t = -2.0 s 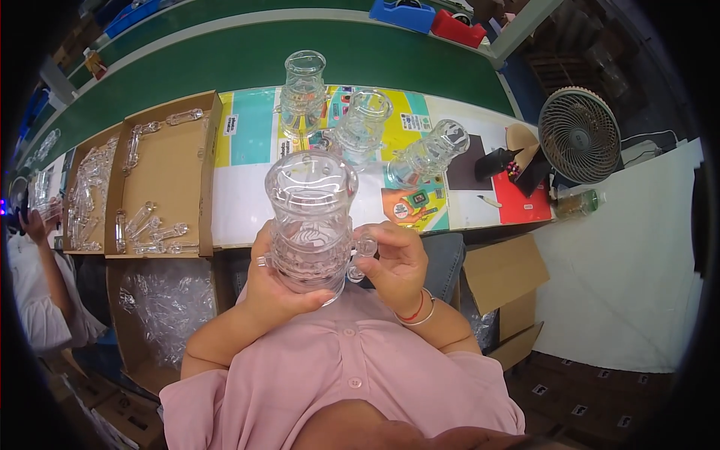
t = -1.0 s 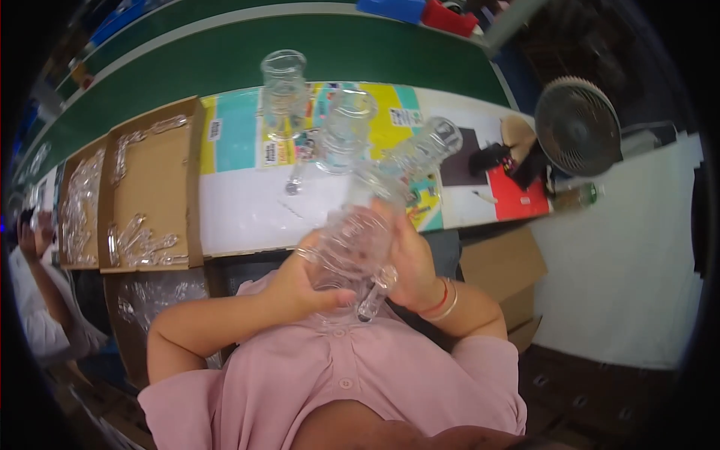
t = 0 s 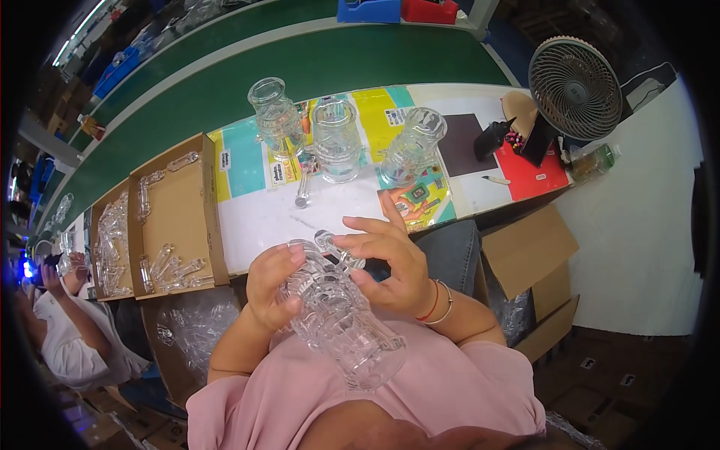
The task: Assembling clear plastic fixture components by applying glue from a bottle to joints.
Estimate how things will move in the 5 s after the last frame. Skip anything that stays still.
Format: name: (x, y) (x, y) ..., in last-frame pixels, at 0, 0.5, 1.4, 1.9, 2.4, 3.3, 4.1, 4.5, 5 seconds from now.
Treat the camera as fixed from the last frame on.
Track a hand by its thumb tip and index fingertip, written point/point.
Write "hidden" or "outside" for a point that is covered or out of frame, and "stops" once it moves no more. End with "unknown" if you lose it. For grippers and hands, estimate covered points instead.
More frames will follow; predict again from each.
clear plastic figure body: (341, 321) (270, 235) (239, 253) (292, 251) (307, 258) (359, 366) (355, 262) (364, 269) (370, 277)
clear plastic figure arm: (339, 250) (297, 271) (246, 296) (275, 305) (292, 316) hidden (316, 300) (321, 312) (326, 313)
clear plastic figure arm: (304, 183) (304, 183) (299, 190) (358, 250) (369, 268) hidden (407, 290) (411, 297) (411, 289)
left hand: (298, 300)/(296, 262) (264, 311)/(216, 251) (227, 275)/(223, 240) (286, 301)/(272, 229) (312, 311)/(282, 237) (326, 393)/(358, 326) (313, 229)/(357, 237) (320, 241)/(368, 249) (317, 263)/(371, 252)
right hand: (357, 270)/(359, 247) (315, 291)/(305, 232) (314, 205)/(307, 186) (381, 234)/(349, 226) (381, 268)/(366, 244) (405, 378)/(340, 346) (381, 209)/(339, 226) (391, 216)/(345, 232) (402, 230)/(358, 253)

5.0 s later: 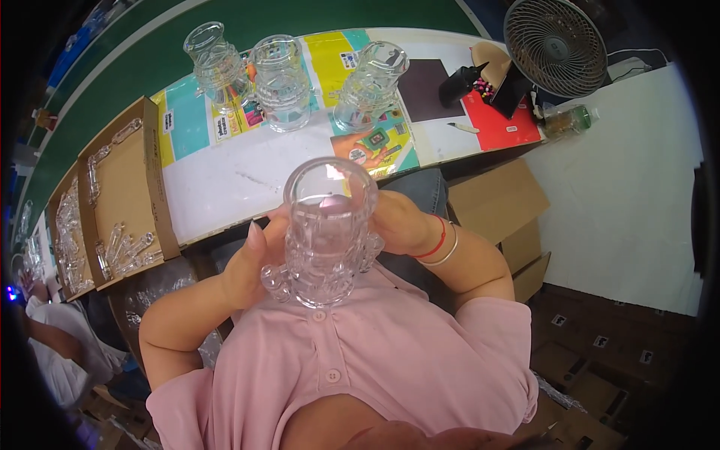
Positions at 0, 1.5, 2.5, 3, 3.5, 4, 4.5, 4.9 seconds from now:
clear plastic figure body: (324, 234) (327, 287) (155, 44) (141, 57) stops
clear plastic figure arm: hidden hidden hidden hidden hidden hidden (231, 193) (297, 178)
black glue bottle: (459, 84) (459, 84) (459, 84) (459, 84) (459, 84) (459, 84) (459, 86) (482, 101)
left hand: (256, 223)/(324, 206) (290, 284)/(328, 236) (152, 50)/(156, 43) (84, 131)/(76, 123) (83, 244)/(76, 246) (75, 236)/(70, 229) (209, 208)/(207, 188) (283, 201)/(277, 169)
right hand: (357, 179)/(308, 207) (351, 256)/(300, 257) (288, 209)/(279, 194) (293, 206)/(284, 192) (282, 209)/(273, 192) (460, 118)/(493, 105) (448, 99)/(464, 72) (472, 96)/(478, 91)

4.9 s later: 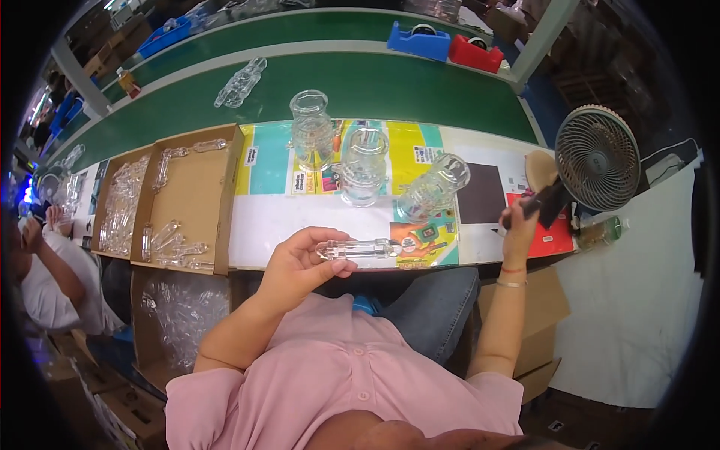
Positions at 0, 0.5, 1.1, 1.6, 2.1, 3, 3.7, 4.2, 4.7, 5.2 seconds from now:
clear plastic figure arm: (358, 249) (354, 249) (336, 242) (346, 259) (345, 261) (342, 256) (339, 273) (334, 302) (320, 271) (328, 265)
black glue bottle: (522, 210) (413, 288) (437, 254) (418, 278) (399, 300) (401, 297) (391, 321) (384, 327) (378, 325) (403, 289)
left hand: (342, 263)/(343, 236) (342, 266)/(337, 240) (327, 259)/(318, 233) (337, 284)/(322, 256) (333, 288)/(322, 259) (327, 282)/(319, 259) (329, 288)/(328, 253) (319, 296)/(326, 258) (322, 290)/(316, 253) (321, 281)/(316, 254)
right hand: (515, 205)/(521, 199) (411, 318)/(419, 279) (449, 285)/(475, 240) (453, 288)/(449, 232) (415, 324)/(445, 268) (414, 311)/(446, 266) (384, 339)/(430, 320) (382, 365)/(426, 337) (369, 362)/(417, 339) (409, 322)/(440, 270)

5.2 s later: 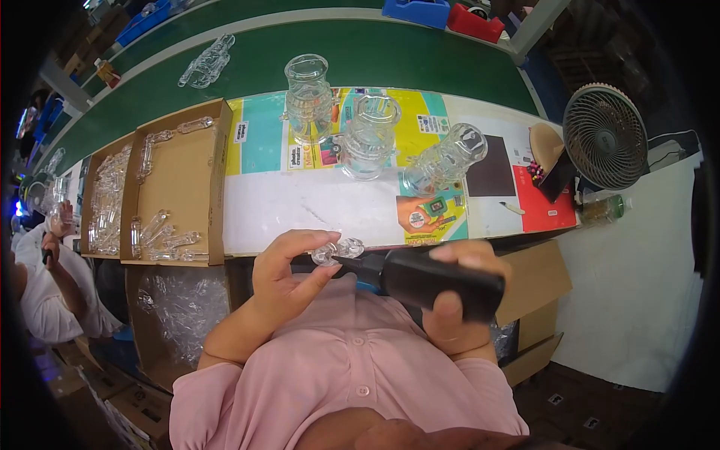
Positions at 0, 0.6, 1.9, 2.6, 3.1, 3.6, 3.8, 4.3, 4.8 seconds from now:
clear plastic figure arm: (338, 251) (261, 130) (267, 140) stops
clear plastic figure arm: hidden hidden (350, 239) (372, 250) (371, 247) (365, 247) (360, 244) (356, 250) (368, 276)
black glue bottle: (435, 282) (437, 209) (461, 247) (448, 319) (450, 299) (448, 292) (444, 303) (425, 319) (434, 322)
left hand: (329, 269)/(324, 240) (272, 136)/(255, 121) (324, 265)/(325, 229) (349, 279)/(345, 249) (341, 278)/(344, 249) (341, 275)/(346, 250) (337, 273)/(345, 245) (341, 272)/(344, 242) (347, 292)/(331, 254)
right hand: (441, 317)/(466, 255) (457, 195)/(437, 189) (503, 233)/(478, 208) (444, 367)/(488, 295) (441, 316)/(482, 271) (449, 304)/(479, 260) (432, 318)/(474, 279) (407, 342)/(456, 314) (412, 341)/(465, 322)

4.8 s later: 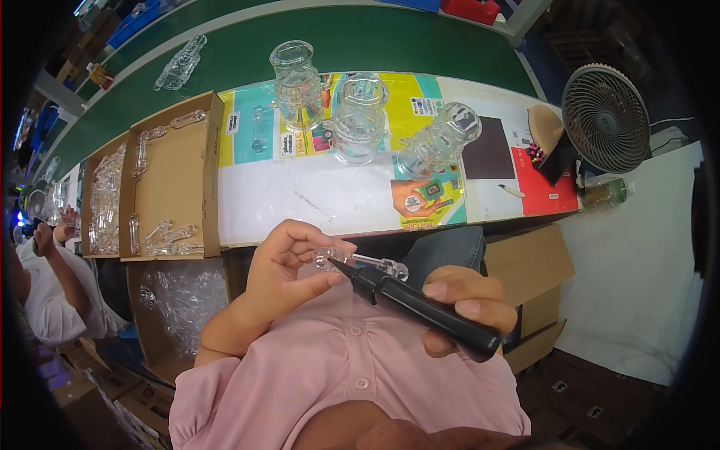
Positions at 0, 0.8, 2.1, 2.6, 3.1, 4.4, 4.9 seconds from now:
clear plastic figure body: (360, 118) (360, 118) (360, 118) (360, 118) (360, 118) (355, 129) (332, 229)
clear plastic figure arm: (360, 263) (349, 241) (343, 229) (352, 232) (352, 222) (417, 240) (385, 265)
black glue bottle: (428, 312) (405, 320) (519, 149) (501, 111) (487, 102) stops
left hand: (338, 281)/(321, 242) (331, 265)/(312, 238) (336, 240)/(330, 216) (341, 242)/(337, 214) (339, 220)/(333, 193) (359, 169)/(330, 125) (335, 307)/(318, 209)
right hand: (405, 331)/(459, 312) (396, 346)/(442, 334) (529, 163)/(520, 153) (499, 119)/(501, 110) (474, 109)/(489, 103) (444, 223)/(437, 198) (401, 265)/(403, 227)

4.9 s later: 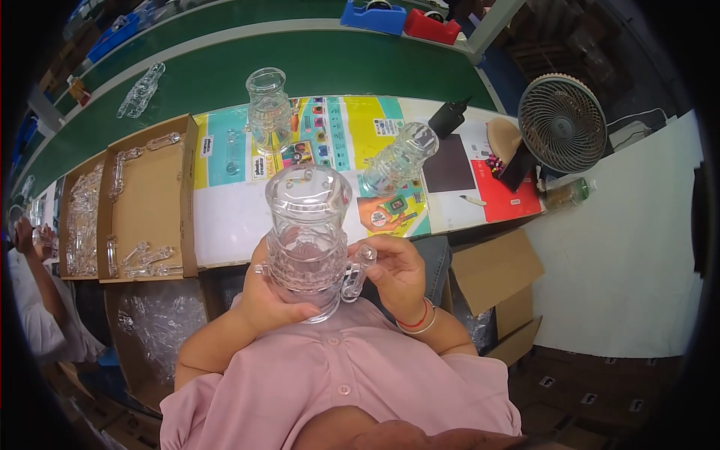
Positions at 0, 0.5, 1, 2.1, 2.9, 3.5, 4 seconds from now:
clear plastic figure body: (307, 242) (308, 248) (368, 367) (140, 249) (176, 238) (222, 254) (253, 263)
clear plastic figure arm: (233, 152) (233, 152) (233, 152) (233, 152) (267, 217) (309, 245) (330, 261)
clear plastic figure arm: (358, 273) (357, 283) hidden hidden (200, 287) (233, 303) (249, 311)
left hand: (314, 314)/(292, 225) (319, 315)/(299, 230) (347, 368)/(371, 327) (156, 284)/(177, 237) (187, 272)/(204, 230) (236, 296)/(238, 241) (253, 300)/(253, 242)
right hand: (372, 272)/(372, 239) (359, 289)/(366, 257) (384, 310)/(360, 292) (212, 217)/(214, 219) (274, 219)/(270, 219) (326, 241)/(309, 246) (335, 269)/(334, 256)

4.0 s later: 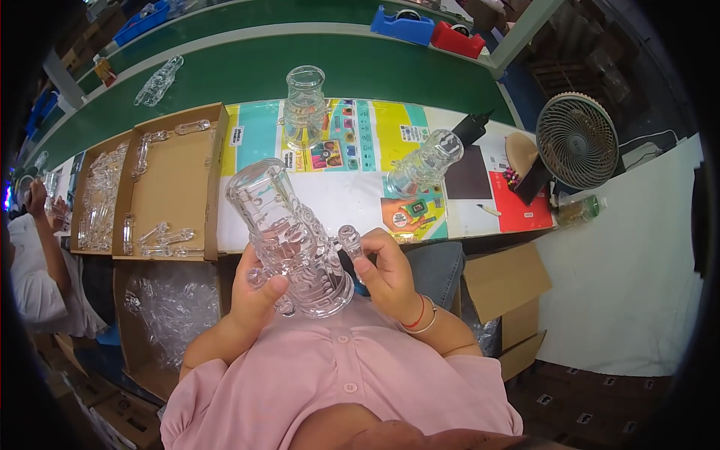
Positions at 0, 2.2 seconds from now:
clear plastic figure body: (290, 238) (393, 351)
left hand: (279, 280)/(280, 228) (356, 374)/(395, 308)
right hand: (357, 260)/(357, 248) (419, 323)/(368, 306)

